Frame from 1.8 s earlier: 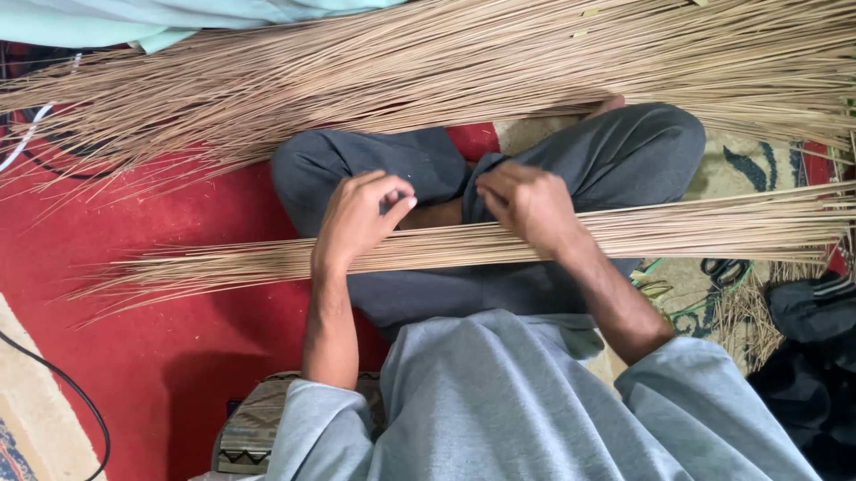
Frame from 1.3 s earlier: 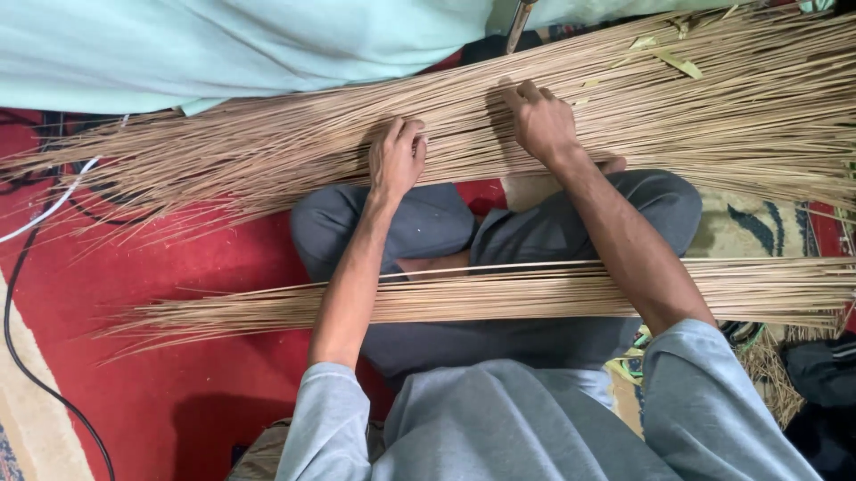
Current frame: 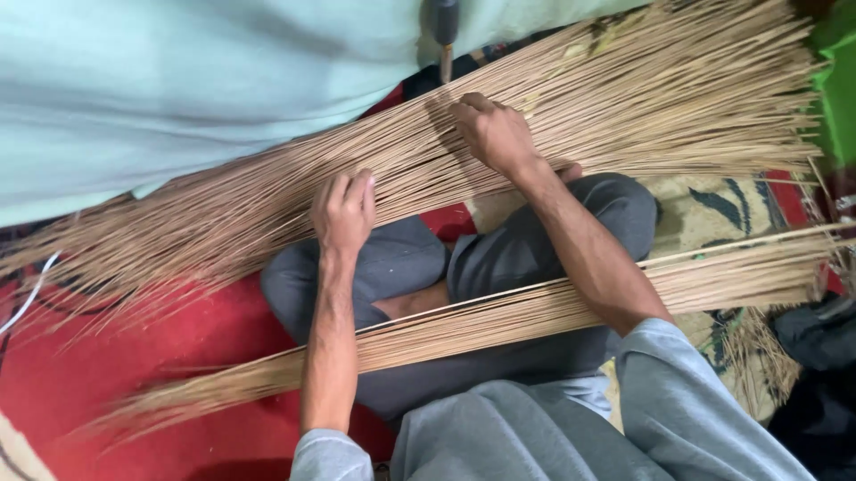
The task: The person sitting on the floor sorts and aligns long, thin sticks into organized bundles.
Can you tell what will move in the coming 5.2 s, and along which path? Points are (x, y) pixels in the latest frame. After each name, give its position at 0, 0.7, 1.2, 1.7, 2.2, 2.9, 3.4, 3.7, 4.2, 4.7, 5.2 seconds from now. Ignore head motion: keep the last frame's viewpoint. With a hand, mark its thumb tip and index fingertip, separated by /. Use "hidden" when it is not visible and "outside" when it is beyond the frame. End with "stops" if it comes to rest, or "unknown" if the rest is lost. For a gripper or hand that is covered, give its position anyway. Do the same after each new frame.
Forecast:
long thin tan stick: hidden (428, 222) (426, 295) (419, 304) (395, 298) (395, 294) (395, 291) (397, 298) (394, 287) (394, 293) (373, 314)
left hand: (370, 178)/(369, 174) (366, 262)/(358, 254) (344, 349)/(349, 336) (384, 324)/(383, 321) (336, 337)/(335, 330) (347, 317)/(348, 309) (343, 319)/(346, 315) (393, 306)/(386, 295) (340, 315)/(342, 310) (376, 295)/(378, 296) (397, 296)/(400, 290)
right hand: (463, 127)/(456, 115) (463, 198)/(456, 199) (454, 264)/(450, 268) (423, 294)/(418, 298) (444, 263)/(441, 266) (444, 259)/(440, 265) (451, 254)/(445, 259) (426, 278)/(423, 284) (455, 249)/(452, 253) (430, 273)/(427, 273) (418, 289)/(411, 291)

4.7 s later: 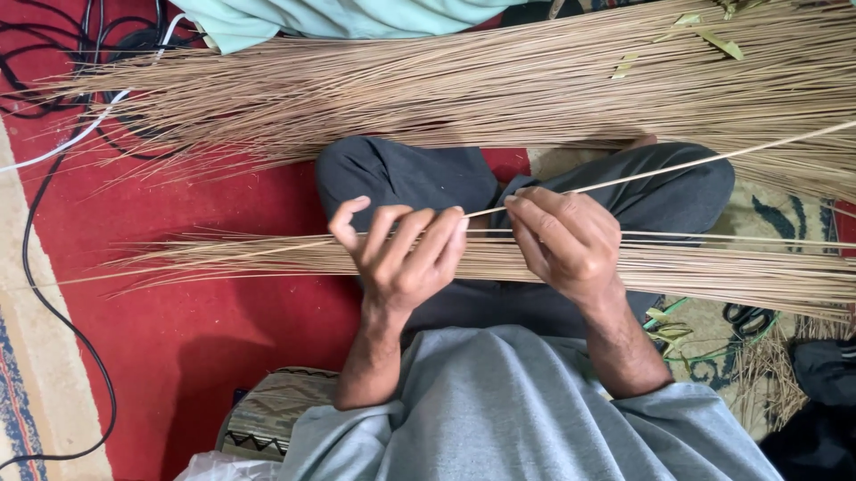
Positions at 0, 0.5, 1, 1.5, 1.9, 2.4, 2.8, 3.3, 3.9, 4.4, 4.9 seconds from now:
long thin tan stick: (475, 214) (447, 229) (403, 227) (348, 230) (297, 231) (251, 236) (303, 205) (338, 201) (396, 206) (452, 208) (480, 210)
left hand: (459, 210)/(459, 212) (478, 218)/(483, 213) (468, 216)/(465, 204) (447, 211)/(445, 204) (463, 208)/(458, 208) (483, 210)/(480, 207) (438, 209)/(430, 200) (478, 213)/(477, 208) (481, 217)/(483, 216) (453, 208)/(455, 205) (441, 204)/(445, 199)
right hand: (517, 205)/(514, 205) (500, 218)/(493, 218) (524, 203)/(517, 206) (554, 193)/(550, 196) (541, 201)/(537, 201) (522, 206)/(514, 209) (564, 209)/(552, 216) (541, 223)/(528, 225) (533, 225)/(519, 230) (552, 222)/(540, 230) (570, 221)/(553, 226)

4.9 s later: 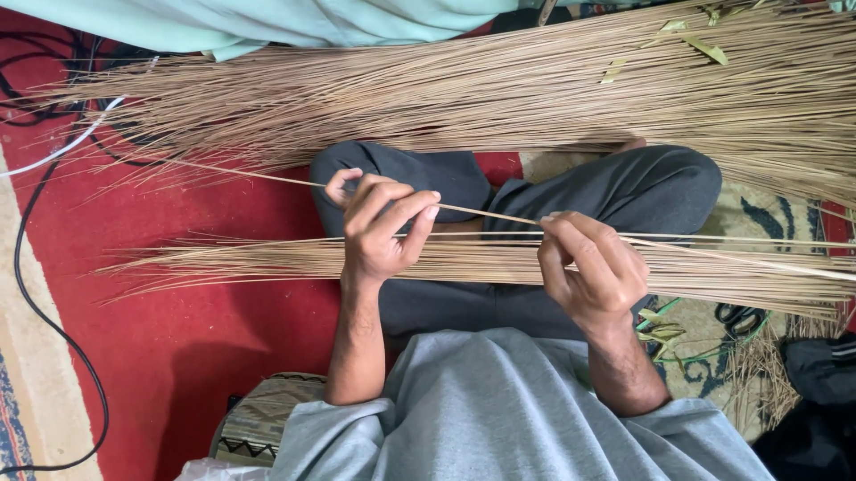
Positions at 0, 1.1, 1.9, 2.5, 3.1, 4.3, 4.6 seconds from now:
long thin tan stick: (475, 211) (515, 232) (508, 215) (514, 232) (513, 240) hidden hidden
left hand: (436, 205)/(441, 200) (482, 223)/(485, 218) (437, 208)/(439, 206) (475, 229)/(474, 228) (454, 236)/(452, 237) (457, 219)/(460, 214) (459, 147)/(464, 144)
right hand: (564, 222)/(548, 227) (526, 226)/(514, 234) (569, 216)/(557, 219) (520, 232)/(512, 231) (505, 241)/(504, 237) (504, 209)/(501, 204) (525, 132)/(522, 130)

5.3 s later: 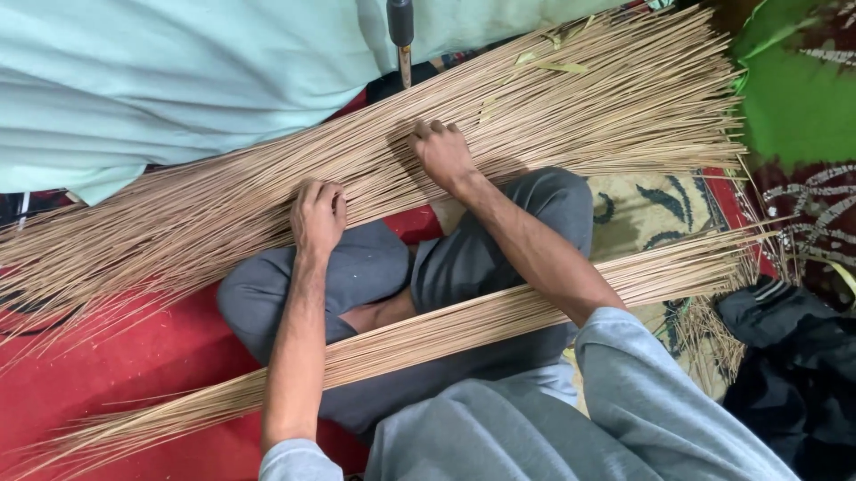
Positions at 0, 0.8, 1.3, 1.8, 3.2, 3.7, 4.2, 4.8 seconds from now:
long thin tan stick: hidden (359, 214) (341, 282) (360, 280) (417, 307) (388, 334) (356, 333) (359, 319)
left hand: (342, 199)/(340, 192) (325, 246)/(322, 244) (361, 273)/(364, 268) (352, 284)/(354, 281) (316, 358)/(326, 348) (347, 358)/(354, 345) (310, 365)/(312, 351) (316, 343)/(318, 336)
right hand: (420, 147)/(415, 144) (438, 160)/(426, 160) (405, 250)/(396, 241) (446, 240)/(439, 240) (398, 340)/(386, 327) (386, 356)/(372, 348) (412, 291)/(406, 292) (422, 278)/(413, 278)

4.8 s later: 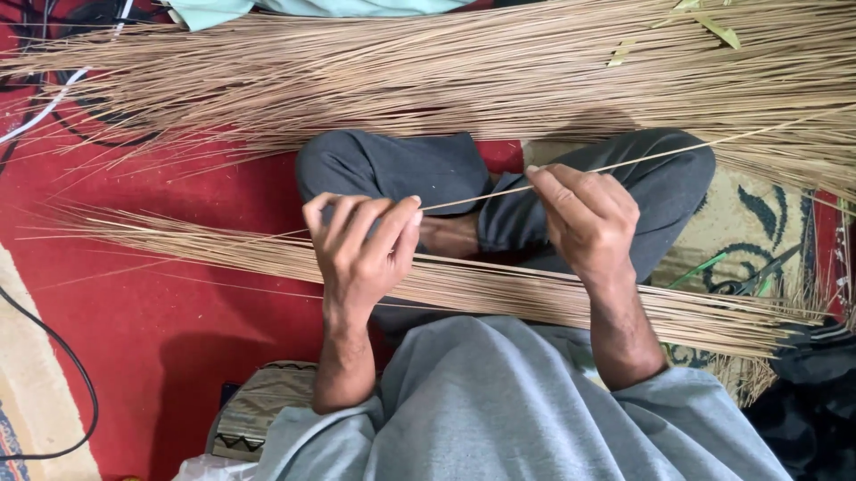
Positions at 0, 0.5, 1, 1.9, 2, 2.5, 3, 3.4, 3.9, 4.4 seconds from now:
long thin tan stick: (461, 202) (463, 192) (464, 202) (456, 195) (450, 200) (409, 202) (395, 206) (434, 214) (476, 230) (515, 227)
left hand: (413, 210)/(416, 204) (402, 204)/(405, 201) (440, 208)/(441, 205) (417, 206)/(418, 193) (449, 207)/(450, 190) (402, 204)/(404, 197) (427, 207)/(429, 202) (471, 219)/(472, 216) (465, 230)/(462, 231) (443, 228)/(441, 227)
right hand: (540, 181)/(528, 179) (566, 168)/(561, 164) (554, 182)/(549, 180) (580, 176)/(574, 176) (558, 182)/(555, 182) (580, 187)/(574, 188) (557, 204)/(553, 203) (543, 223)/(536, 221) (556, 239)/(556, 236) (577, 235)/(583, 231)

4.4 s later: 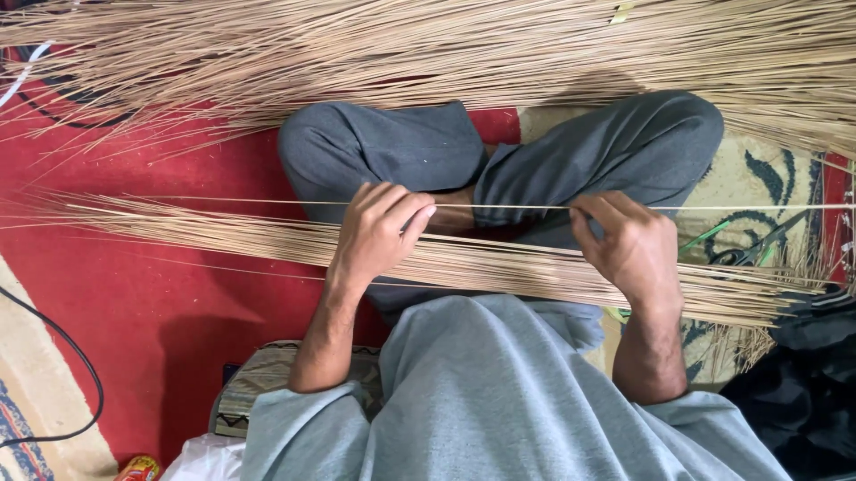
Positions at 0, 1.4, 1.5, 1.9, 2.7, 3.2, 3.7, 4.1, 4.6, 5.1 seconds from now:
small bundle of thin sticks: (441, 262) (463, 233) (468, 210) (472, 192) (470, 187) (468, 183) (463, 188) (457, 186) (455, 177) (444, 179)
left hand: (433, 208)/(432, 207) (438, 235)/(434, 220) (419, 217)/(413, 204) (446, 187)/(442, 186) (401, 168)/(384, 186) (376, 159)/(357, 181) (420, 164)/(405, 182) (428, 166)/(412, 181) (398, 155)/(383, 170) (410, 163)/(400, 176)
right hand: (573, 212)/(579, 209) (518, 238)/(519, 224) (544, 209)/(550, 202) (504, 191)/(503, 184) (467, 193)/(480, 183) (481, 177)/(494, 179) (478, 183)/(489, 184) (478, 184)/(488, 182) (508, 177)/(515, 171) (500, 181)/(505, 167)

